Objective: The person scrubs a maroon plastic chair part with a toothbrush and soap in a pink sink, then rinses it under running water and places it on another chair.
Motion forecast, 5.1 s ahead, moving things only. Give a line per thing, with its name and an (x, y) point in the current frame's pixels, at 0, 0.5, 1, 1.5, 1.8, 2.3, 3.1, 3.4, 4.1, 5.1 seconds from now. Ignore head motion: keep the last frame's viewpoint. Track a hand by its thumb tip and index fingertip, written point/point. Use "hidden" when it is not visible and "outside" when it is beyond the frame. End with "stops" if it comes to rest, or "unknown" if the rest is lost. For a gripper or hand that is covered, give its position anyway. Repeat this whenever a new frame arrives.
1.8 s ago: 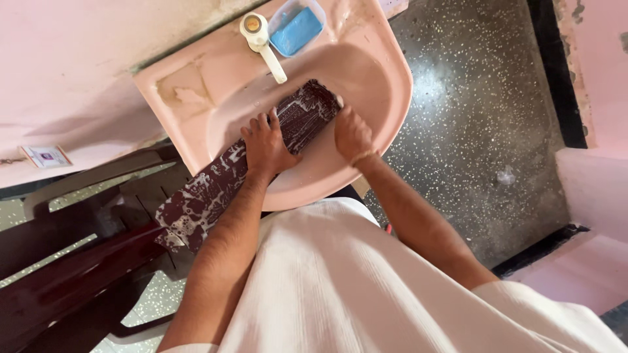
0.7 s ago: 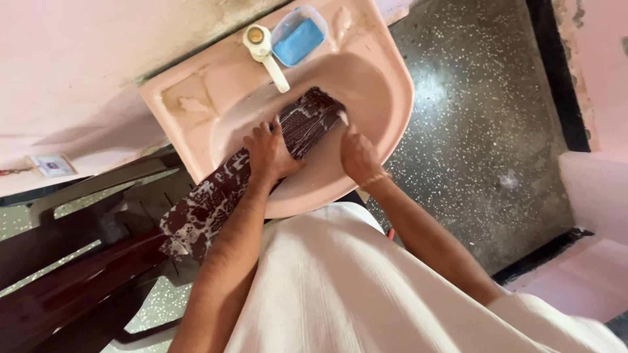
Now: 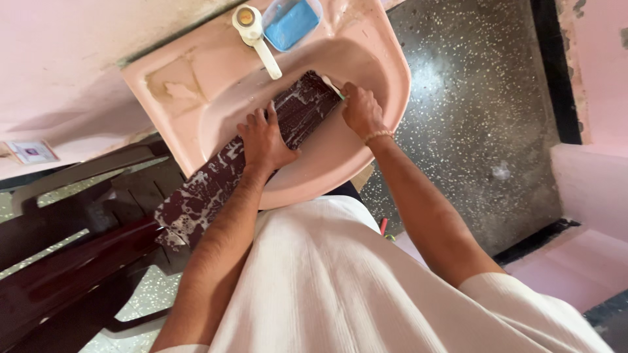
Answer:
green and white toothbrush: (346, 99) (339, 95) (336, 93) (328, 106) (339, 101) (337, 97) (319, 108) (303, 119) (334, 100) (341, 108)
right hand: (349, 102)/(344, 92) (346, 105)/(339, 92) (341, 100)/(335, 88) (335, 114)/(326, 102) (334, 110)/(327, 104) (336, 110)/(325, 96) (327, 112)/(314, 99) (317, 115)/(309, 105) (336, 114)/(327, 102) (339, 123)/(338, 106)

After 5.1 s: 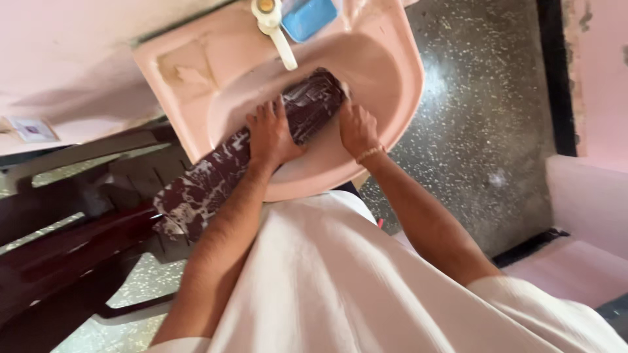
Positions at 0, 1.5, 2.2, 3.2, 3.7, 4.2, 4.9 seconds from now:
green and white toothbrush: (350, 109) (346, 99) (349, 99) (330, 106) (309, 118) (325, 116) (352, 125)
right hand: (347, 124)/(348, 107) (353, 122)/(353, 97) (353, 110)/(345, 91) (340, 106)/(328, 92) (323, 122)/(309, 107) (336, 118)/(325, 106) (357, 137)/(357, 110)

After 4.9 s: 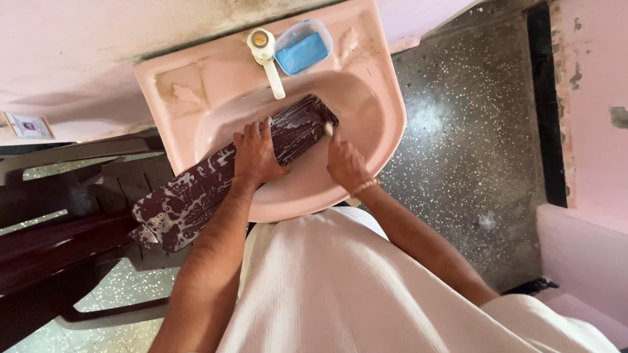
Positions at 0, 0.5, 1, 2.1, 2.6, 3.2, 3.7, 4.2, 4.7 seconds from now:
green and white toothbrush: (336, 148) (336, 146) (340, 130) (339, 133) (339, 131) (340, 138) (338, 127) (334, 145) (328, 132)
right hand: (339, 159)/(341, 134) (338, 146)/(340, 127) (335, 149)/(339, 130) (330, 148)/(336, 129) (336, 150)/(344, 123) (338, 144)/(341, 124) (336, 142)/(336, 123) (334, 143)/(336, 116) (324, 140)/(325, 118)

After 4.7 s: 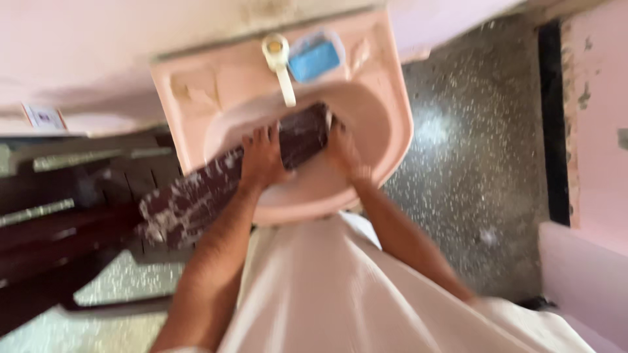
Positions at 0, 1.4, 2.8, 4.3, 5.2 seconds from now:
long flat maroon plastic part: (237, 176) (253, 168) (290, 149) (277, 156) (282, 154)
green and white toothbrush: (337, 136) (321, 146) (402, 137) (293, 157) (332, 164)
left hand: (293, 176)/(275, 123) (300, 173)/(280, 116) (302, 181)/(275, 119) (270, 191)/(242, 139) (276, 188)/(243, 136)
right hand: (332, 144)/(334, 123) (330, 149)/(320, 138) (404, 144)/(403, 130) (315, 158)/(310, 146) (331, 180)/(327, 169)

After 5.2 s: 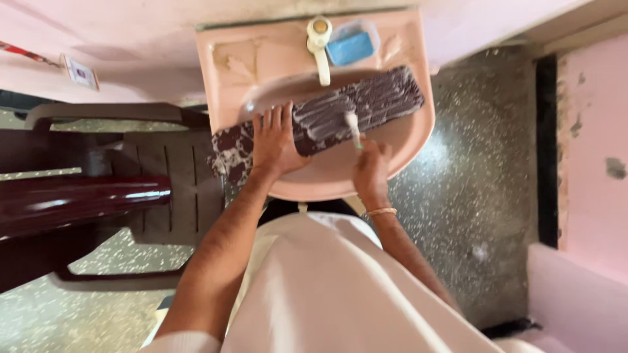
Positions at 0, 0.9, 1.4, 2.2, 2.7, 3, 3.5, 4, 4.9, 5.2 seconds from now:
long flat maroon plastic part: (317, 125) (358, 114) (363, 112) (364, 105) (383, 113) (367, 121) (377, 113) (378, 115) (381, 111) (382, 109)
green and white toothbrush: (358, 142) (368, 146) (344, 147) (325, 129) (341, 122) (343, 120) (333, 112) (342, 122) (337, 122) (333, 125)
left hand: (305, 158)/(284, 102) (340, 151)/(331, 88) (291, 158)/(276, 99) (295, 157)/(276, 96) (290, 143)/(296, 133) (289, 137)/(284, 118) (312, 62)/(300, 34) (315, 53)/(318, 16) (320, 34)/(310, 31) (334, 27)/(315, 38)
right hand: (356, 157)/(353, 147) (376, 155)/(372, 144) (344, 156)/(344, 158) (329, 133)/(325, 129) (350, 122)/(342, 120) (344, 118)/(339, 115) (326, 106)/(321, 108) (320, 97)/(311, 98) (314, 89)/(308, 91) (316, 91)/(309, 90)

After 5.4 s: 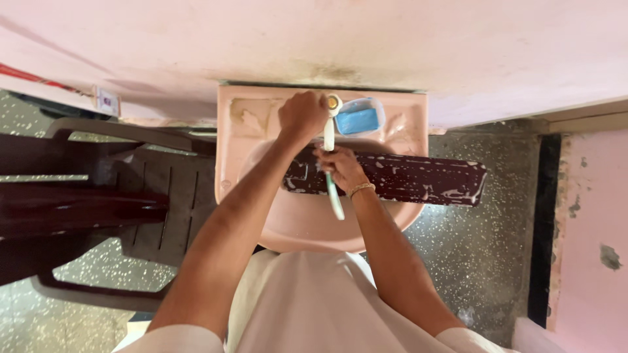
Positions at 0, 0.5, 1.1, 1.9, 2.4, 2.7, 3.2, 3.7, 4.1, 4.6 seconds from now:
long flat maroon plastic part: (383, 177) (372, 173) (372, 177) (371, 181) (366, 179) (367, 178) (371, 180) stops
green and white toothbrush: (331, 185) (340, 185) (354, 194) (330, 173) (346, 183) (349, 188) (342, 182) (337, 183) (336, 176) (328, 174)
white tap knob with gold cap: (332, 103) (322, 95) stops
left hand: (323, 98)/(314, 118) (308, 145)/(318, 140) (307, 138)/(311, 142) (299, 151)/(304, 144) (300, 136)/(308, 139) (304, 136)/(312, 139) (318, 143)/(314, 146) (314, 145)/(309, 144) (313, 142)/(311, 135) (316, 150)/(305, 136)
right hand: (325, 153)/(320, 149) (323, 148)/(318, 152) (339, 162)/(337, 160) (307, 143)/(308, 150) (326, 159)/(321, 159) (329, 161)/(326, 163) (323, 153)/(320, 156) (314, 152)/(314, 159) (316, 147)/(312, 146) (305, 135)/(301, 139)

